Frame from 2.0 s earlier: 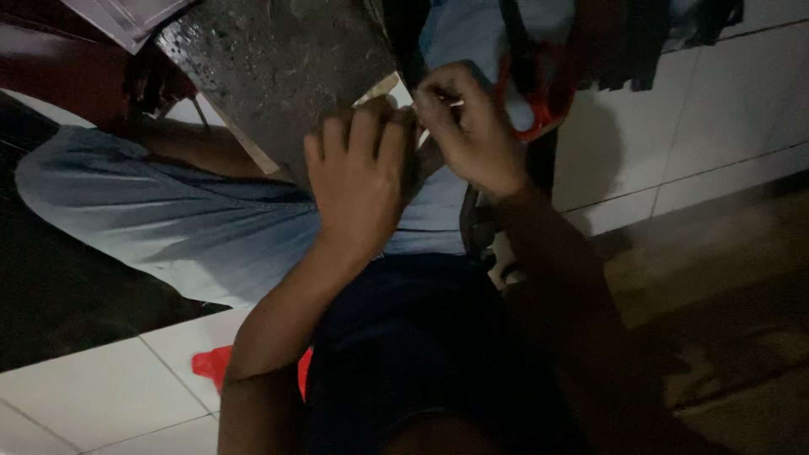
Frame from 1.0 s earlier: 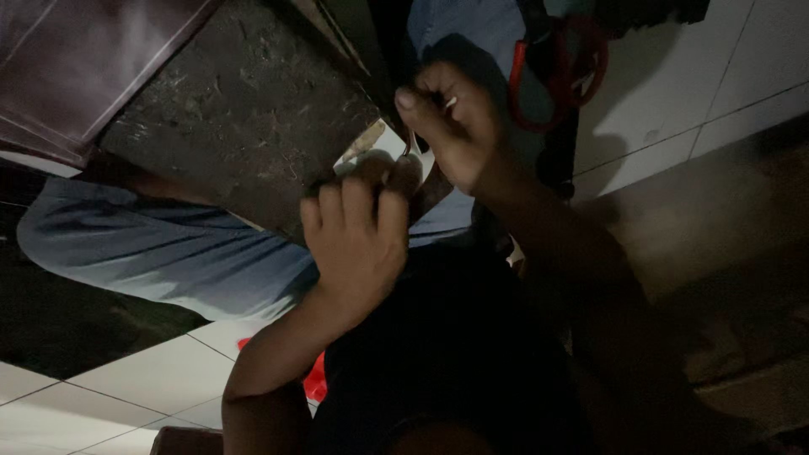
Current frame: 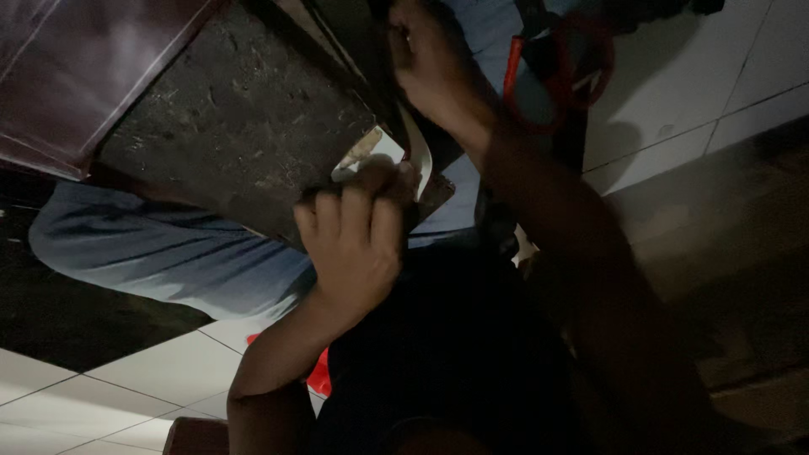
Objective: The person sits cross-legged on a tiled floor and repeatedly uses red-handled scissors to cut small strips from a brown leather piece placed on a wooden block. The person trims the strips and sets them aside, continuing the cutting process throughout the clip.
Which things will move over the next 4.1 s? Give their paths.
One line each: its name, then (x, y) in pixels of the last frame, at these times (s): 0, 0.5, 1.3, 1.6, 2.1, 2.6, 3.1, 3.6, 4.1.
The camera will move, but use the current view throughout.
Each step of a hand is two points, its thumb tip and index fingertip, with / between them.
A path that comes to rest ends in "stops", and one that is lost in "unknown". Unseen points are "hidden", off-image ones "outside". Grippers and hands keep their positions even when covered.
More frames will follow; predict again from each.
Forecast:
red-handled scissors: (550, 48) (550, 48) (615, 28) (625, 41) (484, 192) (466, 197) (458, 196) (469, 198) (467, 226)
brown leather strip with pale backing: (418, 154) (430, 142) (419, 276) (418, 273) (439, 293) (441, 286) (440, 283) (413, 304) (408, 301)
left hand: (392, 184)/(381, 209) (422, 186)/(434, 150) (396, 262)/(379, 225) (378, 251)/(377, 224) (394, 308)/(392, 278) (398, 312)/(399, 293) (400, 309)/(406, 288) (353, 302)/(344, 283) (367, 299)/(361, 270)
right hand: (393, 30)/(391, 30) (405, 13)/outside (597, 130)/(639, 82) (612, 135)/(623, 124) (493, 262)/(515, 242) (467, 265)/(490, 253) (468, 253)/(480, 236) (471, 251)/(493, 240) (469, 276)/(481, 261)

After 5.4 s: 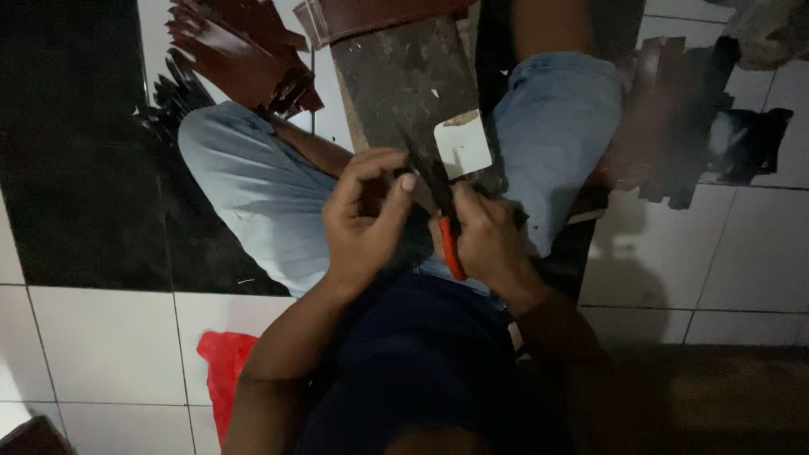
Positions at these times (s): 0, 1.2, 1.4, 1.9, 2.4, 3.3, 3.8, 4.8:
red-handled scissors: (440, 196) (555, 177) (575, 177) (597, 139) (594, 153) stops
brown leather strip with pale backing: (421, 192) (187, 39) hidden hidden hidden hidden hidden hidden
dark rectangular work slab: (404, 73) (404, 73) (404, 73) (404, 73) (404, 73) (386, 88) (384, 64) (370, 54)
stack of brown leather pieces: (383, 15) (383, 15) (383, 15) outside outside outside stops
left hand: (409, 180)/(402, 161) (136, 10)/outside (203, 26)/(183, 5) (390, 55)/outside outside outside (294, 20)/(310, 8) (285, 4)/outside
right hand: (438, 215)/(448, 209) (559, 197)/(582, 191) (573, 208)/(597, 191) (564, 159)/(606, 137) (512, 186)/(528, 149) (416, 267)/(446, 157) (412, 228)/(458, 118) (441, 159)/(452, 106)

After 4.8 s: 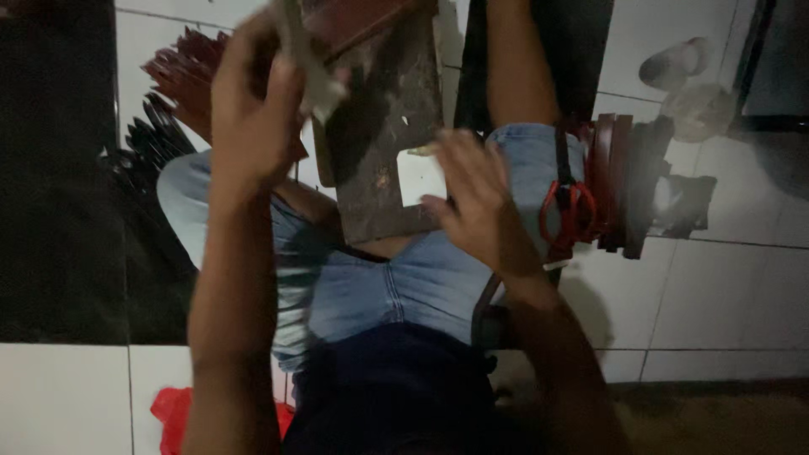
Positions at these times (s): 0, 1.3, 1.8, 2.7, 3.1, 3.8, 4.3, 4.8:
brown leather strip with pale backing and slit: (306, 61) (302, 198) (302, 203) (422, 201) (423, 206) (422, 209) (421, 210) (431, 191)
left hand: (292, 60)/(291, 11) (407, 188)/(409, 164) (392, 198)/(414, 180) (403, 195)/(404, 189) (411, 194)/(413, 180) (419, 196)/(411, 187) (425, 196)/(411, 188) (396, 202)/(408, 188)
right hand: (427, 197)/(436, 149) (432, 180)/(430, 168) (441, 191)/(427, 176) (433, 156)/(431, 168) (432, 149)/(430, 160) (430, 137)/(425, 137) (425, 140)/(419, 129) (452, 111)/(458, 99)

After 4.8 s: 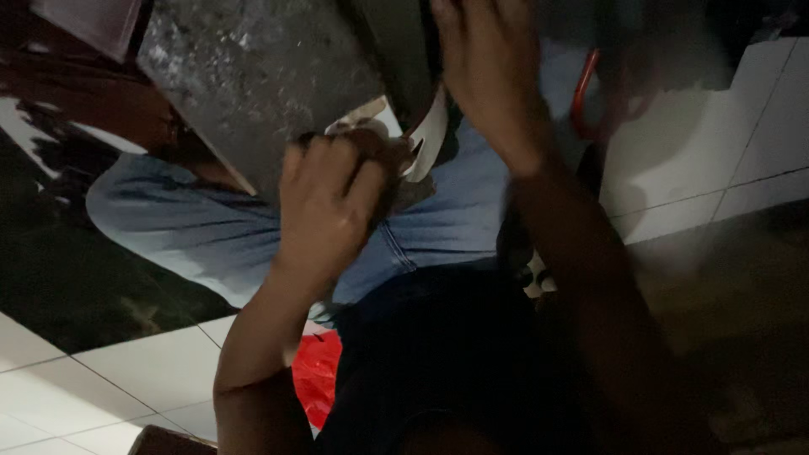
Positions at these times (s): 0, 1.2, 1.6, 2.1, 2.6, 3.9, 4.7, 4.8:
brown leather strip with pale backing and slit: (426, 139) (433, 168) (434, 167) (455, 184) (399, 244) (390, 234) (402, 231) (399, 236)
left hand: (381, 172)/(391, 153) (405, 169)/(397, 155) (406, 167)/(388, 160) (393, 171)/(383, 152) (409, 201)/(400, 182) (408, 190)/(387, 185) (398, 175)/(376, 157) (394, 180)/(352, 148)
right hand: (435, 2)/outside (421, 149)/(440, 132) (422, 150)/(445, 127) (484, 165)/(486, 157) (448, 198)/(442, 180) (403, 153)/(381, 143) (597, 97)/(595, 101) (595, 102)/(609, 85)

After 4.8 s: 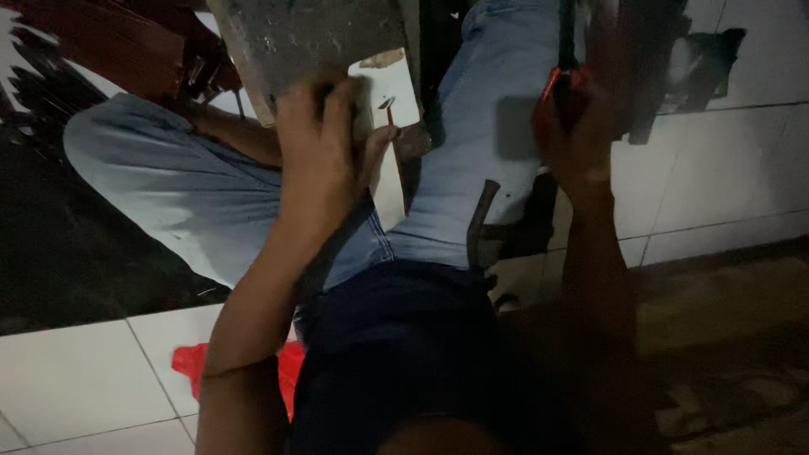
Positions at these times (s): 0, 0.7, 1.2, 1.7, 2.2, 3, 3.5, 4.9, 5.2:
brown leather strip with pale backing and slit: (388, 183) (370, 178) (394, 139) stops
left hand: (386, 131)/(354, 91) (376, 128)/(396, 97) (399, 144)/(391, 119) (401, 139)/(398, 120) (397, 139)/(394, 118) (398, 143)/(391, 124) (409, 151)/(390, 122) (396, 145)/(386, 126) (394, 143)/(381, 129)
right hand: (546, 100)/(555, 88) (433, 119)/(435, 99) (411, 117)/(414, 114) (412, 122)/(420, 122) (414, 126)/(427, 121) (412, 128)/(423, 131) (410, 127)/(425, 122) stops

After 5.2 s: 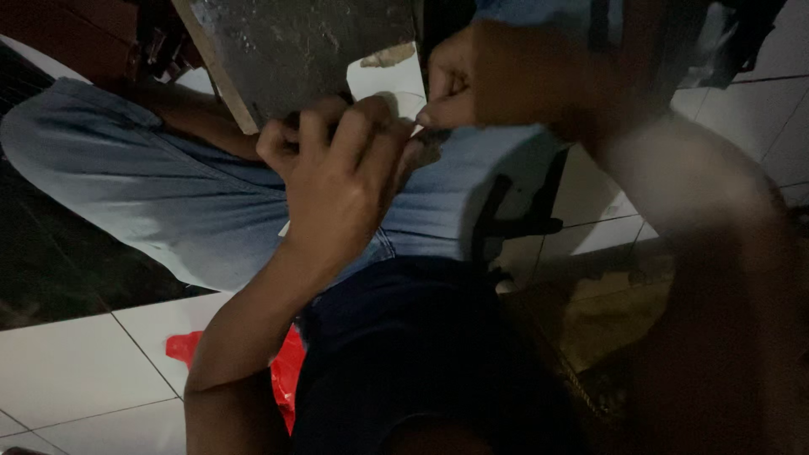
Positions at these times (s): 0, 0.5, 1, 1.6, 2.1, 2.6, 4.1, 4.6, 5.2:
brown leather strip with pale backing and slit: (413, 131) (411, 133) (281, 211) (415, 141) (412, 143) (408, 138) (400, 138) (408, 135) (414, 126)
dark metal hammer: (489, 224) (489, 224) (489, 224) (496, 229) (481, 148) (487, 139) (481, 145) (490, 147) (490, 126)
left hand: (409, 144)/(395, 127) (419, 151)/(406, 138) (421, 157)/(411, 130) (415, 144)/(408, 131) (419, 143)/(401, 138) (406, 147)/(393, 127) (395, 154)/(392, 135) (400, 158)/(400, 147) (407, 139)/(400, 132)
right hand: (427, 129)/(449, 114) (426, 129)/(450, 114) (491, 166)/(493, 155) (515, 235)/(523, 235) (468, 169)/(468, 138) (464, 148)/(456, 124) (455, 154)/(443, 128) (481, 159)/(464, 154) (466, 141)/(452, 106)

